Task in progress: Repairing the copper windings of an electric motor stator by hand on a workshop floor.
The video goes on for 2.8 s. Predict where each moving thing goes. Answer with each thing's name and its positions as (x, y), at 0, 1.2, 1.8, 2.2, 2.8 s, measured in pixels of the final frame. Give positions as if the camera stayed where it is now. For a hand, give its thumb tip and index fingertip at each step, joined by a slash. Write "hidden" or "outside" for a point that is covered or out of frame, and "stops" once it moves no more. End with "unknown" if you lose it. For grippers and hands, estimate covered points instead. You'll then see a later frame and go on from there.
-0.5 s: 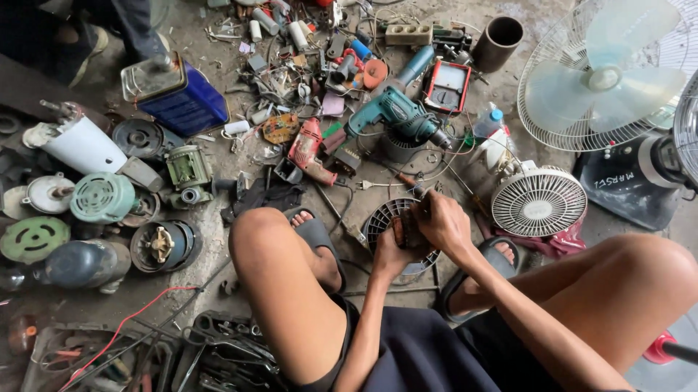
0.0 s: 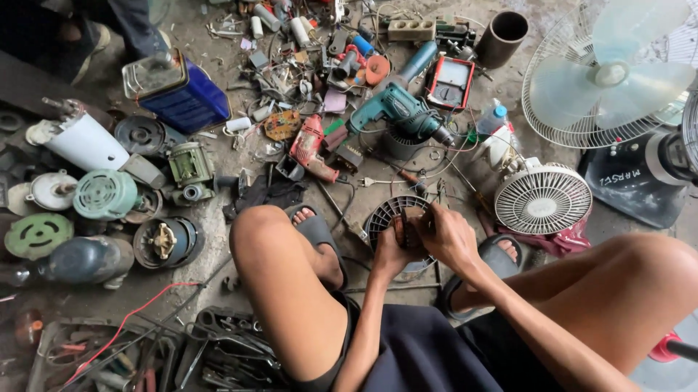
right hand: (417, 226)/(427, 224) (417, 211)/(428, 213) (415, 206)/(426, 207) (414, 217)/(425, 219) (423, 212)/(438, 216)

